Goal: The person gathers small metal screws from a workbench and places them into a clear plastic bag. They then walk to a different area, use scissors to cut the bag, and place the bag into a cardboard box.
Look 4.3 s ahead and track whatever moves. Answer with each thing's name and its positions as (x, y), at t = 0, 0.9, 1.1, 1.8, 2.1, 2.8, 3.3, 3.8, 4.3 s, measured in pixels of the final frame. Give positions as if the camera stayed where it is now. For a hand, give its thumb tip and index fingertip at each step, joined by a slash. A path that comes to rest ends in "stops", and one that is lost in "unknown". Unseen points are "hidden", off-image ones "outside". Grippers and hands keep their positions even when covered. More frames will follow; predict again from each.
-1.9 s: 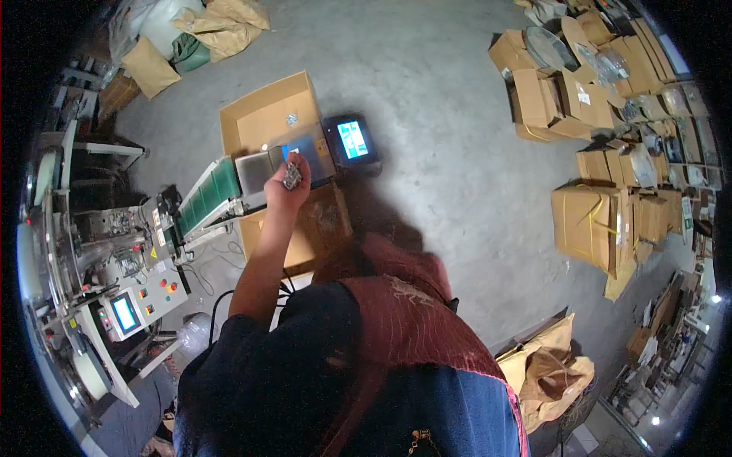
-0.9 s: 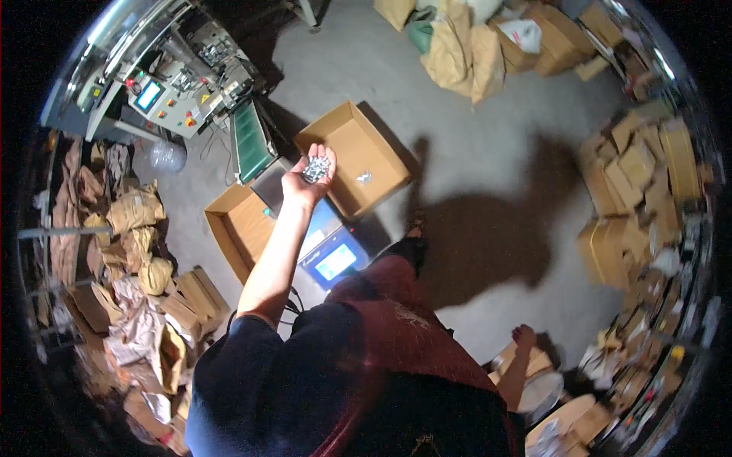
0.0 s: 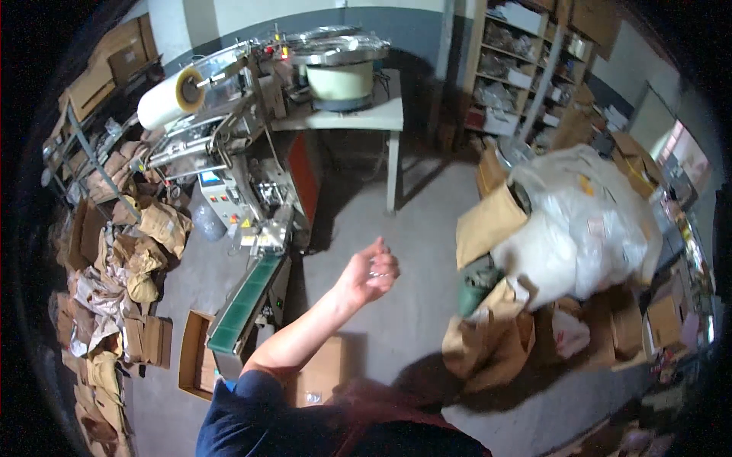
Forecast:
small clear plastic bag of screws: (313, 398) (313, 398) (313, 398) (313, 398) (313, 398) (313, 398) (313, 398) (327, 410) (259, 399)
left hand: (381, 239)/(374, 254) (328, 27)/(322, 39) (332, 23)/(325, 30) (312, 7)/(307, 6) (326, 16)/(332, 4) (311, 430)/(310, 431) (394, 419)/(393, 424) (353, 456)/(350, 455) outside
right hand: (427, 396)/(424, 396) (413, 129)/(411, 128) (392, 119)/(388, 118) (392, 136)/(386, 133) (392, 115)/(387, 114) (337, 321)/(334, 325) (320, 379)/(318, 378) (327, 409)/(327, 406) (268, 399)/(264, 395)

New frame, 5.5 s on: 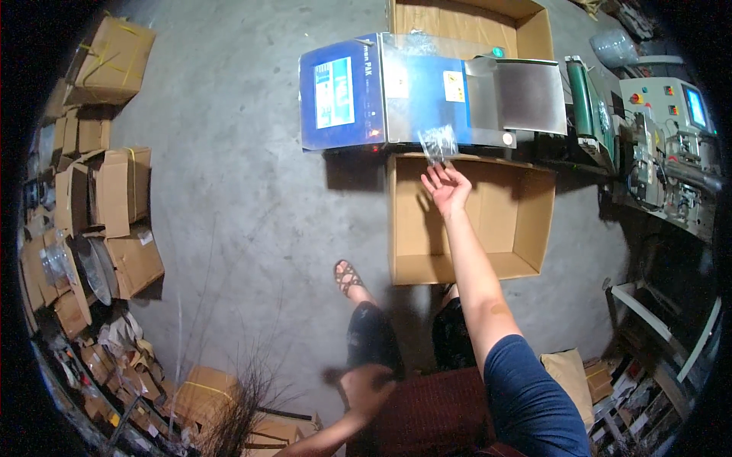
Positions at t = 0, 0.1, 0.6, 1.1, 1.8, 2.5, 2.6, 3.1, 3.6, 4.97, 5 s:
small clear plastic bag of screws: (438, 143) (433, 164) (412, 247) (417, 341) (411, 376) (379, 420) (358, 447) outside hidden hidden hidden
left hand: (393, 384)/(387, 372) (392, 383)/(387, 373) (390, 382)/(389, 376) (401, 386)/(399, 379) (406, 382)/(397, 376) (364, 412)/(366, 396) (342, 432)/(344, 415) outside unknown
right hand: (449, 171)/(446, 161) (444, 172)/(442, 162) (414, 243)/(408, 237) (412, 333)/(399, 326) (405, 381)/(395, 364) (370, 416)/(378, 406) (344, 439)/(354, 429) outside unknown

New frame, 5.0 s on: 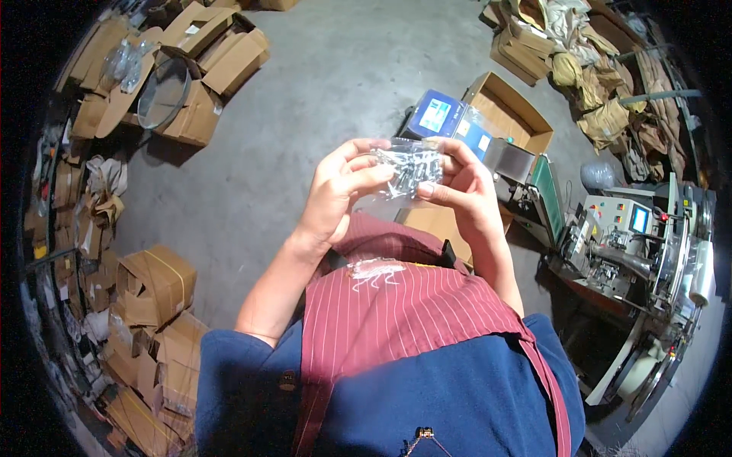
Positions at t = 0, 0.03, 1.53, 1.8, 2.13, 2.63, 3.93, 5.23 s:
small clear plastic bag of screws: (408, 170) (408, 170) (348, 40) outside outside outside hidden (639, 119)
left hand: (387, 170)/(384, 145) (385, 168)/(383, 143) (328, 29)/(333, 32) outside outside outside (578, 17)/(578, 20) (641, 120)/(640, 119)
right hand: (423, 191)/(426, 145) (425, 190)/(430, 144) (358, 29)/(354, 32) outside outside outside (592, 46)/(593, 50) (630, 218)/(632, 230)

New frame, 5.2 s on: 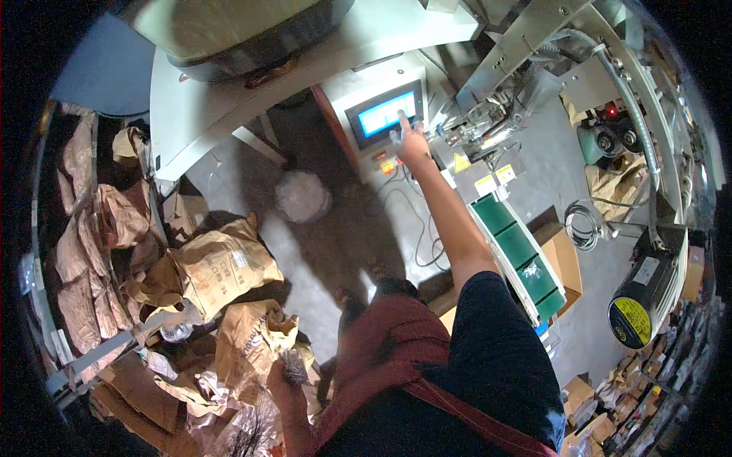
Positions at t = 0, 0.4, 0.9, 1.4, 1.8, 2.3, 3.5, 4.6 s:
small clear plastic bag of screws: (294, 367) (298, 367) (299, 365) (302, 360) (303, 356) (302, 355) (323, 344) (436, 451)
left hand: (280, 362)/(286, 364) (283, 362)/(290, 362) (281, 358)/(290, 356) (283, 354)/(289, 357) (288, 354)/(297, 360) (286, 351)/(296, 356) (310, 342)/(309, 340) (445, 447)/(446, 446)
right hand: (393, 134)/(402, 110) (389, 148)/(400, 123) (396, 139)/(403, 117) (386, 148)/(390, 125) (385, 147)/(391, 127) (383, 149)/(385, 129) (352, 257)/(351, 249) (454, 453)/(450, 452)

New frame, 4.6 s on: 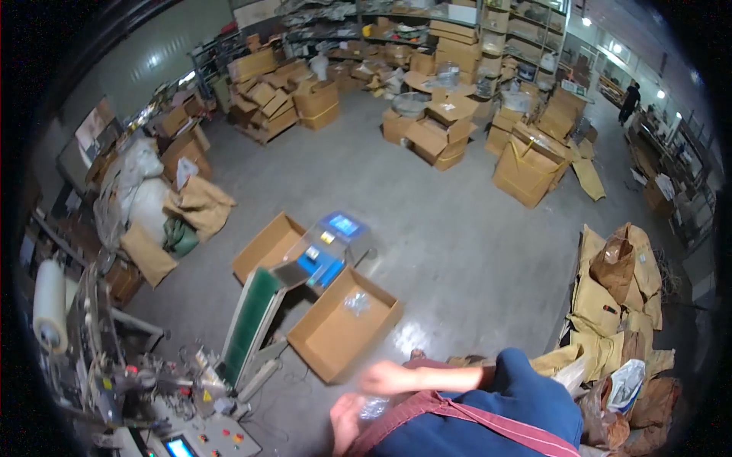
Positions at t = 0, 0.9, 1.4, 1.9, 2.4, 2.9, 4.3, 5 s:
small clear plastic bag of screws: (373, 407) hidden hidden hidden (357, 65) (332, 51) (287, 44) hidden
left hand: (362, 400)/(364, 397) (417, 167)/(418, 173) (404, 107)/(400, 112) (357, 84)/(355, 88) (355, 65)/(355, 68) (329, 49)/(329, 51) (286, 42)/(286, 44) (263, 45)/(264, 46)
right hand: (363, 389)/(373, 387) (415, 168)/(415, 169) (409, 120)/(410, 121) (358, 89)/(357, 89) (356, 62)/(357, 63) (330, 50)/(330, 52) (286, 44)/(287, 45) (264, 47)/(264, 48)

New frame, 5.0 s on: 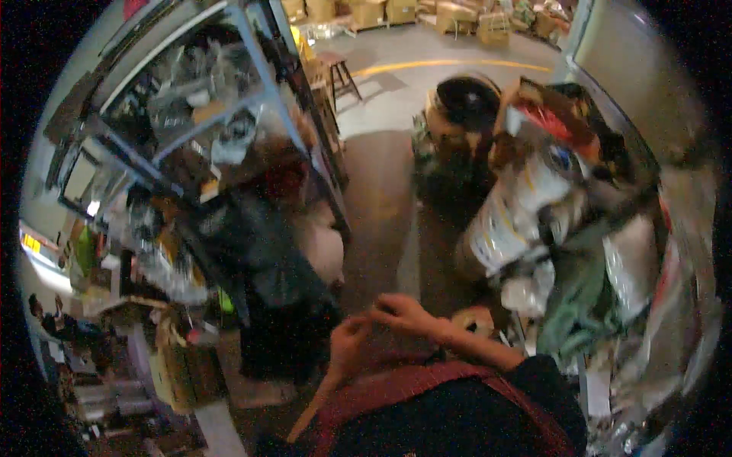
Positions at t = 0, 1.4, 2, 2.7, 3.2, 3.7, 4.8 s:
small clear plastic bag of screws: hidden (321, 43) (302, 42) stops
blue-handled scissors: hidden (278, 57) (274, 89) (283, 39) (285, 37) (295, 37) (304, 33)
left hand: (372, 319)/(371, 318) (320, 46)/(317, 47) (302, 42)/(300, 43) (292, 41)/(292, 45) (298, 38)/(298, 42) (290, 42)/(290, 45) (295, 39)/(296, 42)
right hand: (373, 314)/(377, 312) (315, 38)/(319, 40) (281, 88)/(276, 91) (296, 37)/(288, 42) (296, 34)/(289, 37) (303, 35)/(298, 38) (314, 29)/(310, 34)

